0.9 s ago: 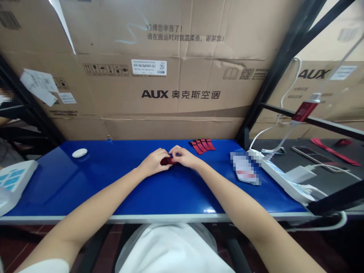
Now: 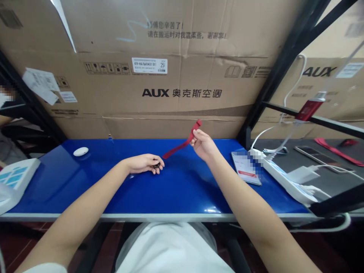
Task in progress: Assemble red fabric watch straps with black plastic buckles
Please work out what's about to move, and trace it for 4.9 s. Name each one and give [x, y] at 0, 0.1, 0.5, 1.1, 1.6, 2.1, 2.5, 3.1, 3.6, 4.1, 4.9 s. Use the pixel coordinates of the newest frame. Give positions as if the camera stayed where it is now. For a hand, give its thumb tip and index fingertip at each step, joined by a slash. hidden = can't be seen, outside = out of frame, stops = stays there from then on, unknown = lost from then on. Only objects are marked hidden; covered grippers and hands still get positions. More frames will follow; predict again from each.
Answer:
red fabric watch strap: [183, 145] [181, 150] [153, 161] [145, 159] stops
red fabric watch strap: [196, 146] [196, 146] [196, 146] [196, 146] [188, 148] [180, 153] [171, 162] [169, 164] [172, 162] [175, 149] [163, 168]
red fabric watch strap: [201, 144] [201, 144] [201, 144] [201, 144] [196, 146] [187, 149] stops
black plastic buckle: [156, 165] [158, 159] hidden hidden hidden [128, 153] stops
left hand: [163, 161]/[165, 165] [162, 156]/[164, 160] [158, 154]/[154, 160] [132, 150]/[130, 151] [135, 159]/[131, 156] [171, 162]/[173, 154] [175, 164]/[175, 162] [176, 171]/[174, 163] [176, 168]/[176, 160] [176, 163]/[177, 161] [170, 156]/[171, 161]
right hand: [191, 131]/[195, 135] [185, 136]/[190, 139] [170, 147]/[173, 149] [192, 152]/[199, 145] [178, 157]/[184, 155] [184, 156]/[179, 153] [176, 164]/[173, 160] [173, 168]/[175, 161] [175, 162]/[180, 163] [178, 151]/[179, 150] [167, 150]/[172, 151]

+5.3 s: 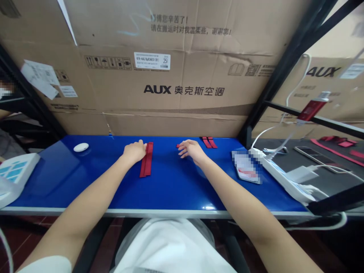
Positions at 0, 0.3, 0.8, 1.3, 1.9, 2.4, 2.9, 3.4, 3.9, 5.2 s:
red fabric watch strap: [179, 146] [179, 146] [182, 148] [170, 160] [173, 159] [172, 158] [174, 154] [177, 150] [189, 145] [146, 156]
left hand: [146, 144]/[141, 146] [136, 142]/[128, 142] [131, 149]/[126, 146] [171, 165]/[172, 157] [173, 166]/[173, 160] [172, 162]/[173, 156] [172, 159]/[172, 154] [172, 160]/[172, 155] [167, 172]/[164, 179] [135, 141]/[128, 143]
right hand: [180, 141]/[180, 145] [195, 145]/[199, 142] [187, 152]/[190, 147] [174, 159]/[169, 159] [170, 162]/[174, 159] [172, 156]/[175, 157] [179, 149]/[181, 150] [180, 148]/[181, 149] [195, 126]/[200, 132] [197, 144]/[197, 141]

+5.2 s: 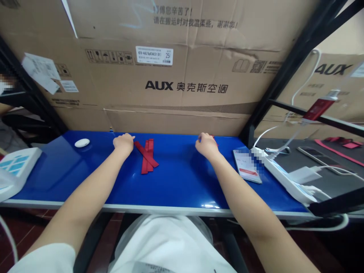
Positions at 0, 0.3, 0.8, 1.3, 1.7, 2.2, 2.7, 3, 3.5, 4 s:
red fabric watch strap: [206, 140] [206, 140] [197, 143] [174, 154] [178, 155] [173, 157] [173, 156] [174, 154] [181, 138] [171, 158]
left hand: [135, 137]/[128, 139] [132, 140]/[124, 141] [131, 147]/[126, 143] [173, 159]/[175, 155] [174, 160]/[178, 159] [178, 163]/[175, 157] [176, 161]/[176, 155] [174, 160]/[174, 154] [177, 154]/[178, 156] [169, 146]/[169, 152]
right hand: [198, 141]/[198, 139] [200, 147]/[208, 143] [188, 152]/[194, 147] [178, 161]/[174, 159] [182, 154]/[177, 152] [176, 162]/[176, 159] [175, 156]/[178, 157] [176, 153]/[178, 155] [182, 138]/[183, 140] [175, 140]/[180, 143]

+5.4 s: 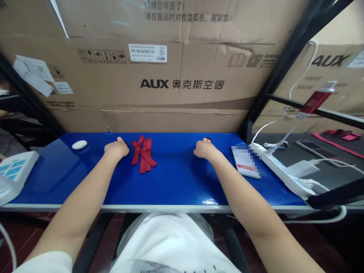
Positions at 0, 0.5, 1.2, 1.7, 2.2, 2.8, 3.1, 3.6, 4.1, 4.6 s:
red fabric watch strap: [209, 140] [188, 147] [169, 155] [173, 153] [174, 150] [172, 145] [182, 141] [184, 141] [194, 153] [191, 154]
left hand: [128, 147]/[119, 141] [136, 141]/[132, 138] [174, 161]/[173, 155] [173, 157]/[175, 151] [173, 157]/[173, 149] [176, 154]/[176, 149] [171, 151]/[170, 155] [167, 152]/[164, 156] [168, 154]/[167, 154] [166, 154]/[169, 153]
right hand: [197, 152]/[199, 146] [196, 150]/[193, 148] [174, 159]/[173, 151] [179, 157]/[178, 152] [179, 149]/[184, 149] [177, 142]/[178, 144] [191, 132]/[192, 132] [203, 130]/[205, 129] [205, 149]/[208, 147] [176, 160]/[175, 152]

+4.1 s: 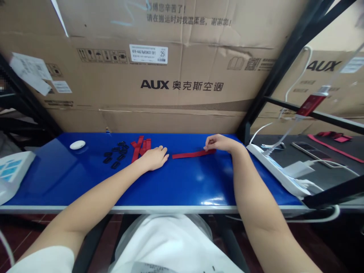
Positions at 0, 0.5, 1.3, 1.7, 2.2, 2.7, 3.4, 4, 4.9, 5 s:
red fabric watch strap: [193, 154] [190, 154] [192, 154] [181, 152] [176, 149] [176, 145] [176, 152] [174, 151] [171, 148] [171, 148]
black plastic buckle: hidden [167, 152] [159, 149] [169, 149] [170, 148] hidden hidden hidden hidden hidden
black plastic buckle: hidden hidden [160, 160] [160, 160] [160, 160] [160, 160] [169, 151] stops
left hand: [168, 155]/[166, 155] [166, 155]/[169, 154] [165, 150]/[165, 150] [171, 150]/[169, 146] [170, 149]/[168, 146] [166, 157]/[163, 151] [171, 149]/[167, 146] [170, 150]/[168, 142] [168, 149]/[167, 145] [168, 149]/[168, 145]
right hand: [205, 149]/[207, 148] [175, 160]/[174, 153] [179, 148]/[179, 152] [173, 149]/[173, 151] [173, 149]/[173, 149] [174, 146]/[175, 147] [172, 150]/[174, 152] [172, 151]/[173, 152] [175, 149]/[174, 142] [174, 149]/[173, 142]

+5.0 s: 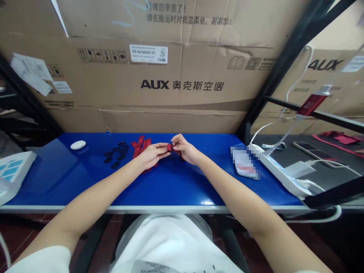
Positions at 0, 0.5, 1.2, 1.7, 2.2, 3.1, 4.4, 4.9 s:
black plastic buckle: [171, 151] [171, 151] [166, 148] [164, 146] [161, 146] hidden hidden hidden
left hand: [168, 149]/[169, 145] [173, 152]/[171, 148] [171, 150]/[172, 144] [163, 145]/[162, 142] [163, 146]/[159, 146] [170, 142]/[170, 141] [171, 147]/[172, 144] [172, 153]/[172, 143]
right hand: [174, 149]/[173, 142] [174, 151]/[176, 152] [170, 148]/[175, 145] [186, 151]/[185, 148] [182, 146]/[183, 145] [172, 145]/[177, 143] [172, 150]/[178, 149] [174, 148]/[175, 145]

